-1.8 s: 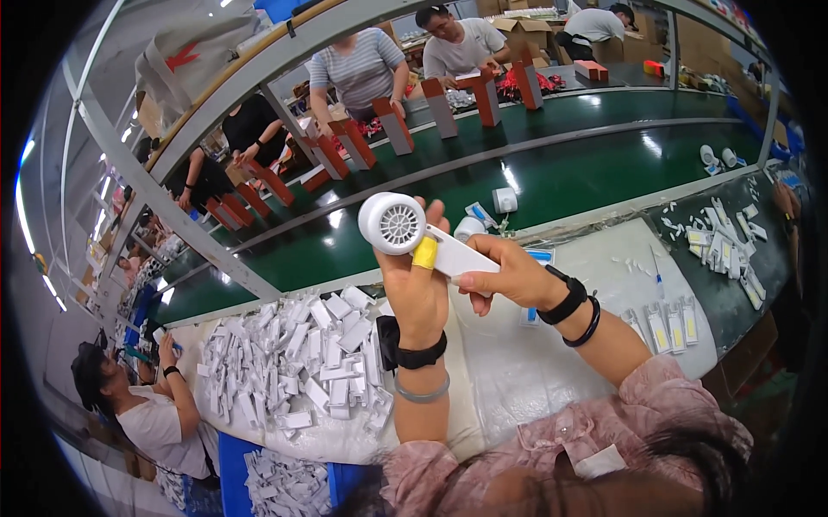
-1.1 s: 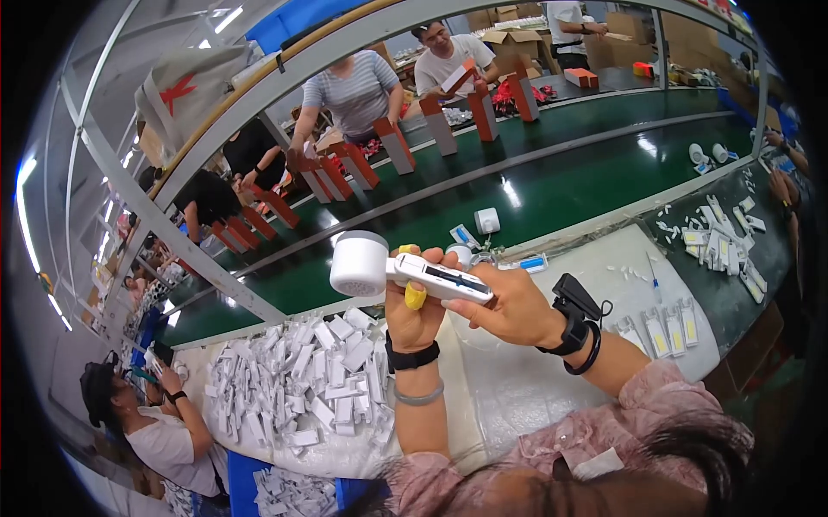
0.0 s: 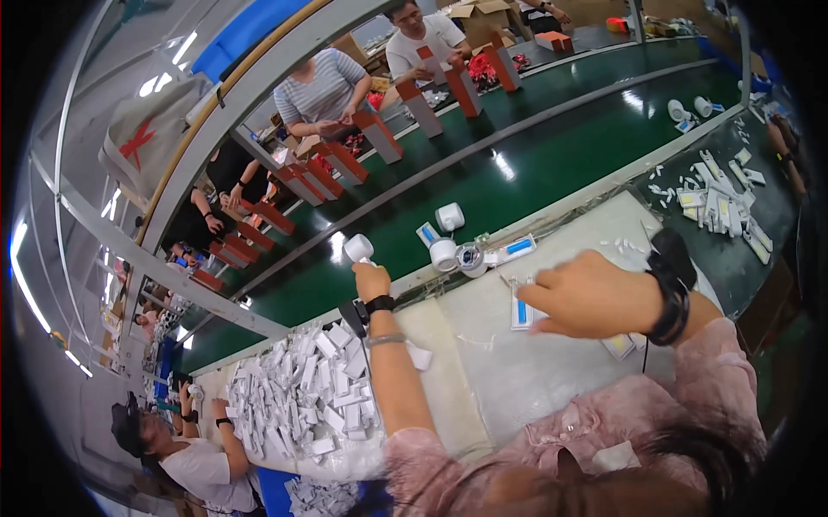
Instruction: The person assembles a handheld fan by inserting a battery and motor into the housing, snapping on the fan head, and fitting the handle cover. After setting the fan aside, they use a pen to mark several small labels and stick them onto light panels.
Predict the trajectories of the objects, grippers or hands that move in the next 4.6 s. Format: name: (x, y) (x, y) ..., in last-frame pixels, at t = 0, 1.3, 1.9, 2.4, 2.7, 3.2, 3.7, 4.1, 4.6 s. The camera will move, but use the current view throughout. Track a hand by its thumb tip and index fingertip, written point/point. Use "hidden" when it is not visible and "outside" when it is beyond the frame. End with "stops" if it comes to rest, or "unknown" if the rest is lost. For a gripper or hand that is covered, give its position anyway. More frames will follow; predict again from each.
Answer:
white fan with open battery handle: (441, 224) (394, 260) (543, 360) (543, 312) (536, 298) (547, 292) (558, 294) stops
left hand: (375, 266)/(360, 266) (385, 247)/(376, 242) (544, 379)/(550, 324) (525, 327)/(516, 307) (537, 309)/(525, 282) (539, 310)/(540, 280) (549, 322)/(556, 289) (554, 326)/(554, 295) (559, 321)/(553, 290)
right hand: (538, 329)/(538, 297) (602, 340)/(601, 310) (571, 357)/(566, 349) (560, 341)/(554, 355) (565, 315)/(570, 308) (567, 305)/(568, 295) (573, 308)/(570, 300) stops

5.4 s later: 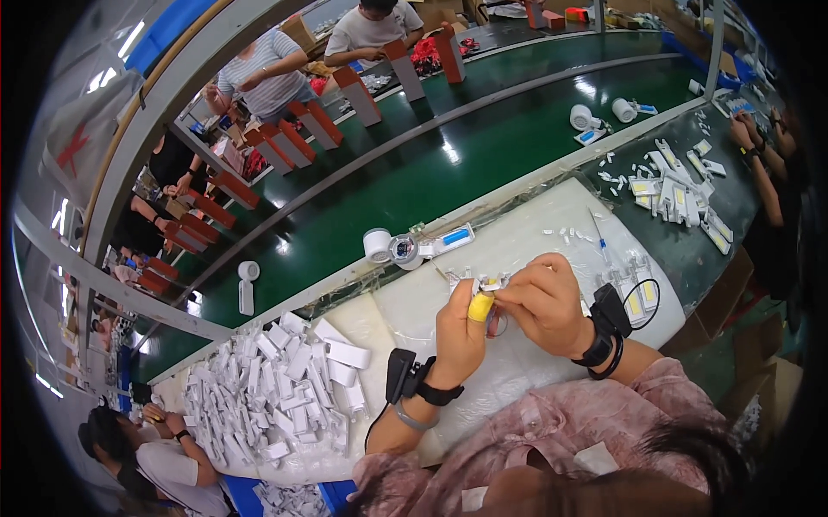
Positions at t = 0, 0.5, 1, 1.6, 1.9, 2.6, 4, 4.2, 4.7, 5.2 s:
white fan with open battery handle: (489, 297) (340, 248) (242, 289) stops
white fan with open battery handle: (457, 280) (457, 280) (466, 291) (468, 330) (467, 338) (433, 295) (488, 301) stops
left hand: (485, 292)/(491, 289) (318, 240)/(325, 239) (469, 295)/(450, 279) (464, 345)/(482, 322) (462, 346)/(457, 326) (444, 290)/(451, 274) (488, 319)/(487, 282) (488, 321)/(487, 283) (489, 318)/(487, 281) (494, 307)/(493, 276)
right hand: (507, 302)/(505, 293) (510, 294)/(509, 288) (509, 295)/(503, 285) (497, 322)/(483, 310) (511, 338)/(506, 329) (506, 317)/(499, 307) (506, 306)/(510, 299) stops

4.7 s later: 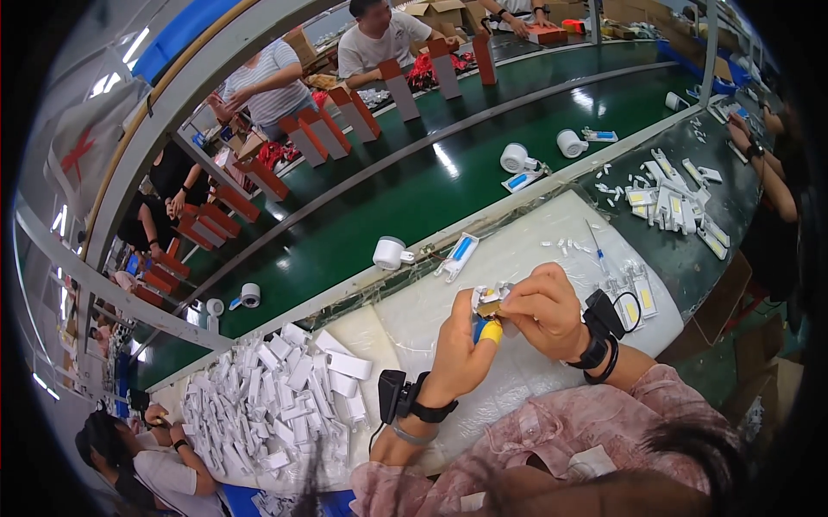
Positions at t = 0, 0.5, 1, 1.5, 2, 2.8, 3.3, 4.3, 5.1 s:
white fan with open battery handle: (488, 309) (488, 310) (485, 308) (402, 286) (288, 297) stops
white fan with open battery handle: (455, 256) (455, 256) (455, 256) (455, 256) (455, 256) (408, 268) (397, 285) (431, 308) (415, 300)
left hand: (488, 328)/(485, 292) (493, 317)/(492, 287) (493, 312)/(494, 293) (368, 266)/(390, 267) (373, 272)/(367, 261) (443, 274)/(434, 276) (417, 291)/(389, 286) (442, 304)/(448, 282) (435, 311)/(423, 276)
right hand: (507, 312)/(508, 308) (510, 312)/(509, 307) (508, 315)/(510, 307) (503, 311)/(501, 292) (608, 408)/(597, 402) (664, 481)/(649, 467) (684, 480)/(669, 470) (487, 303)/(472, 269) (478, 323)/(476, 332)

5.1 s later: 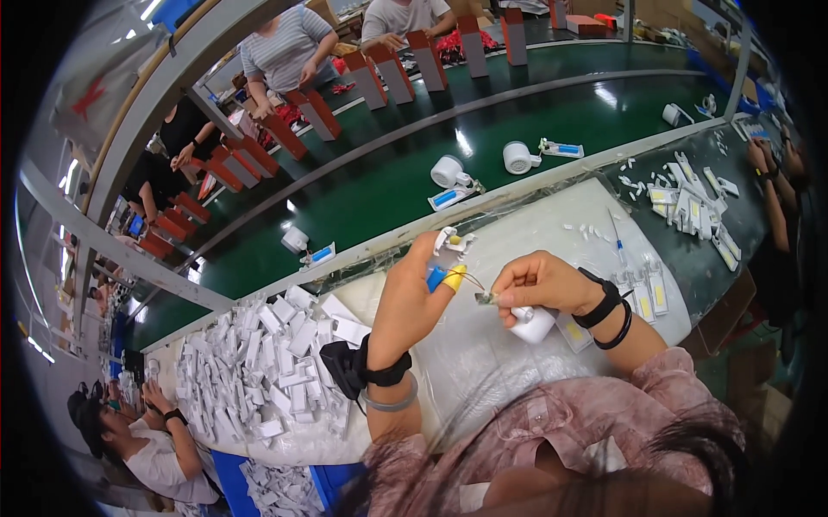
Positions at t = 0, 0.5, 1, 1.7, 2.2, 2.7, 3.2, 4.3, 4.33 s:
white fan with open battery handle: (449, 261) (494, 244) (524, 248) (535, 249) (538, 241) (380, 232) (289, 239) stops
white fan with open battery handle: (450, 184) (450, 184) (450, 184) (450, 184) (450, 184) (450, 184) (450, 184) (517, 290) (521, 297)
left hand: (457, 280)/(447, 242) (488, 263)/(491, 238) (502, 280)/(509, 250) (519, 275)/(520, 252) (514, 263)/(515, 251) (334, 234)/(352, 231) (366, 240)/(352, 224) (492, 312)/(510, 290) (492, 320)/(512, 295)
right hand: (501, 297)/(496, 306) (522, 265)/(525, 259) (529, 271)/(529, 262) (534, 270)/(534, 260) (532, 269)/(533, 259) (527, 273)/(528, 263) (525, 272)/(524, 266) (516, 314)/(500, 280) (518, 320)/(501, 289)

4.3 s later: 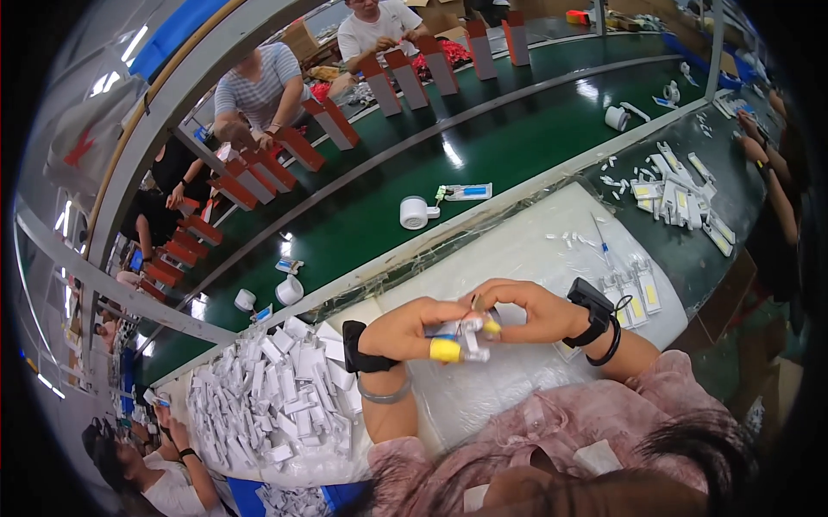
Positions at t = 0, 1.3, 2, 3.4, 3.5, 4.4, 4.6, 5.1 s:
white fan with open battery handle: (464, 337) (462, 279) (497, 271) (516, 262) (516, 260) (528, 240) stops
left hand: (462, 348)/(484, 319) (475, 272)/(482, 256) (502, 295)/(505, 260) (519, 293)/(515, 261) (516, 281)/(516, 257) (521, 273)/(521, 257) (523, 279)/(523, 262) (512, 265)/(516, 263)
right hand: (494, 342)/(473, 314) (518, 277)/(523, 273) (521, 279)/(522, 274) (529, 277)/(531, 268) (530, 277)/(533, 267) (534, 275)/(534, 267) (536, 276)/(535, 270) (530, 266)/(529, 259)

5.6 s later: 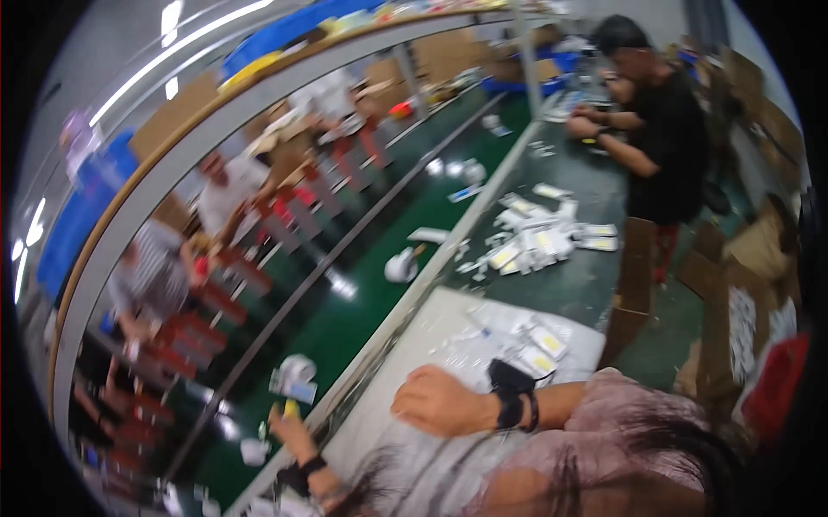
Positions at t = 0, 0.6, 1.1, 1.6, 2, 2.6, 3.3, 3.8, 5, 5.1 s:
white fan with open battery handle: (269, 417) (276, 415) (282, 414) (263, 428) (247, 427) (414, 464) (320, 437) (331, 423) stops
left hand: (296, 398)/(283, 390) (276, 413)/(263, 417) (273, 421)/(268, 428) (272, 421)/(269, 427) (256, 418)/(242, 408) (396, 456)/(397, 426) (377, 426)/(361, 401) (385, 400)/(384, 376) (412, 413)/(399, 387) (413, 412)/(400, 386)
right hand: (409, 407)/(405, 404) (405, 406)/(406, 403) (403, 412)/(408, 410) (406, 409)/(411, 408) (403, 416)/(409, 411) (408, 443)/(398, 437) (414, 422)/(414, 418) (413, 393)/(405, 389) (416, 398)/(409, 394) (416, 398)/(409, 394)

